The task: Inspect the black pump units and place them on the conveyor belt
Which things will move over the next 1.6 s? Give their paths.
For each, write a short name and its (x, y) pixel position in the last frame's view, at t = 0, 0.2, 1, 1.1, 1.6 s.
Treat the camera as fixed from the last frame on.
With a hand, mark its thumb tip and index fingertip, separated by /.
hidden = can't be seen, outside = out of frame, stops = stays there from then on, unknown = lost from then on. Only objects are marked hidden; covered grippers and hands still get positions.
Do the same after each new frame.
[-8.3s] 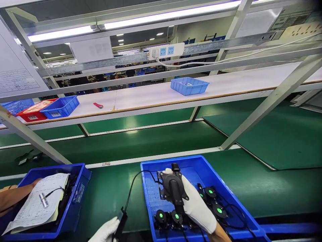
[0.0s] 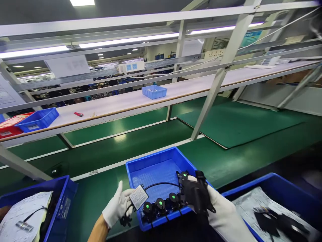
black pump unit with cable and adapter: (196, 196) (194, 195) (189, 195) stops
left hand: (123, 181)/(140, 193) (125, 178)/(142, 191) (119, 179)/(131, 183) (119, 179)/(130, 182) (119, 179)/(132, 186)
right hand: (189, 199)/(187, 178) (187, 198)/(186, 178) (183, 198)/(180, 178) (181, 198)/(179, 179) (182, 195)/(179, 177)

